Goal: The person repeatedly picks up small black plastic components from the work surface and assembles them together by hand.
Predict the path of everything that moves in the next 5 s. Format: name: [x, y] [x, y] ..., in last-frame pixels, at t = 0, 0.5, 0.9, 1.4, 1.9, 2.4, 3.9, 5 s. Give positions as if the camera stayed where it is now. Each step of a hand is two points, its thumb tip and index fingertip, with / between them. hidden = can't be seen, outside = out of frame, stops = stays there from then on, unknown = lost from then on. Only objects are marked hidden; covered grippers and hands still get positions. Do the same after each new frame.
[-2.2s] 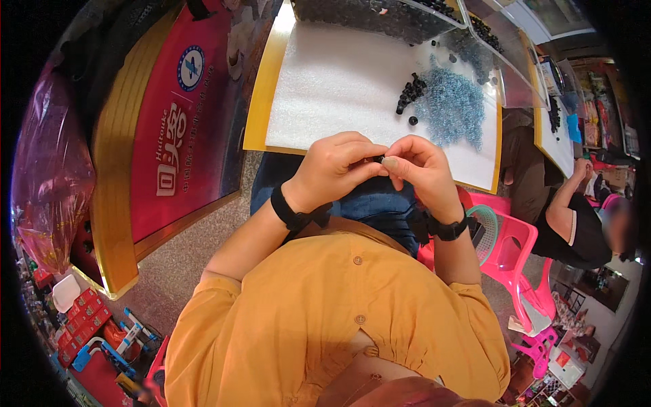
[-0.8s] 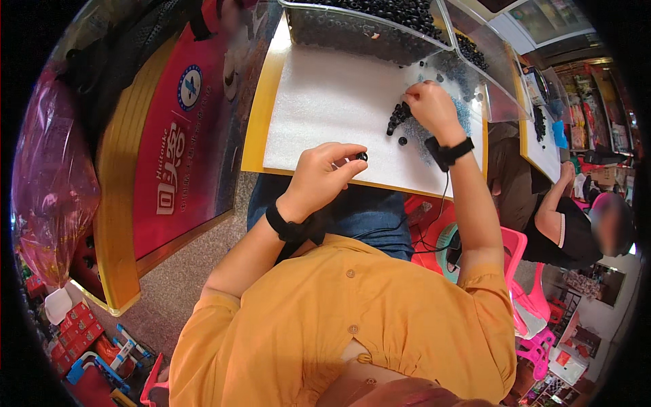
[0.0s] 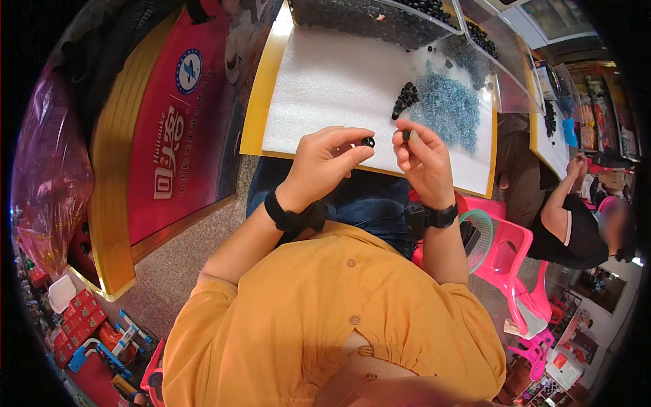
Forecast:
black plastic ring cap: [368, 141] [372, 148] [373, 149] [374, 149] [383, 163] [383, 170] stops
small black plastic insert: [406, 135] [405, 152] [402, 154] [405, 171] [402, 173] [393, 170] stops
left hand: [368, 151]/[371, 136] [371, 157]/[374, 142] [373, 159]/[376, 143] [374, 159]/[376, 144] [381, 173]/[386, 155] [378, 178]/[389, 160] [383, 186]/[390, 166] [379, 183]/[392, 163]
right hand: [416, 132]/[399, 121] [413, 153]/[404, 144] [412, 155]/[401, 143] [398, 176]/[405, 162] [391, 182]/[405, 168] [385, 180]/[396, 167] [396, 181]/[398, 169] [402, 166]/[374, 167]

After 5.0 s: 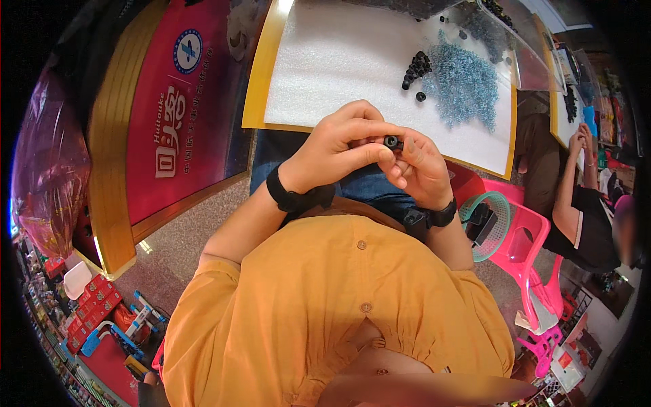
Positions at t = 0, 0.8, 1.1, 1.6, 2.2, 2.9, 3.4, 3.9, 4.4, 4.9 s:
left hand: [386, 155]/[400, 134] [372, 122]/[382, 102] [361, 108]/[373, 97] [367, 109]/[376, 103] [365, 108]/[374, 101] [374, 110]/[378, 105] [339, 113]/[343, 100] [251, 140]/[261, 139] [281, 135]/[277, 141] [291, 128]/[292, 128]
right hand: [412, 137]/[381, 138] [459, 70]/[445, 68] [500, 17]/[498, 7] [427, 57]/[424, 52] [425, 72]/[422, 62] [398, 85]/[391, 77] [382, 127]/[376, 118] [384, 130]/[379, 124] [392, 134]/[383, 125] [395, 143]/[384, 134]

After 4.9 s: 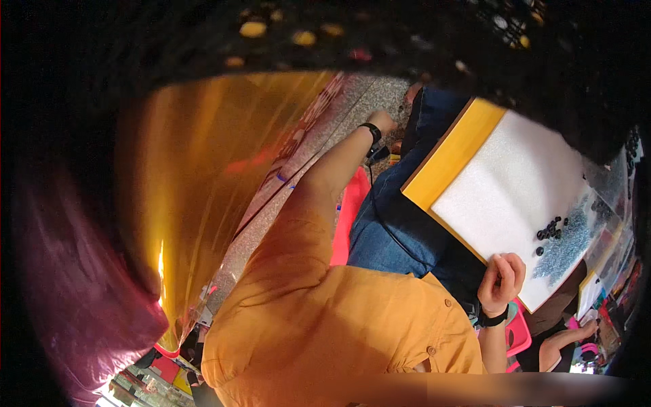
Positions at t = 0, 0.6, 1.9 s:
left hand: [393, 129]/[393, 129] [417, 118]/[413, 116] [383, 182]/[386, 172]
right hand: [497, 263]/[499, 257] [489, 269]/[494, 263] [519, 246]/[522, 241]

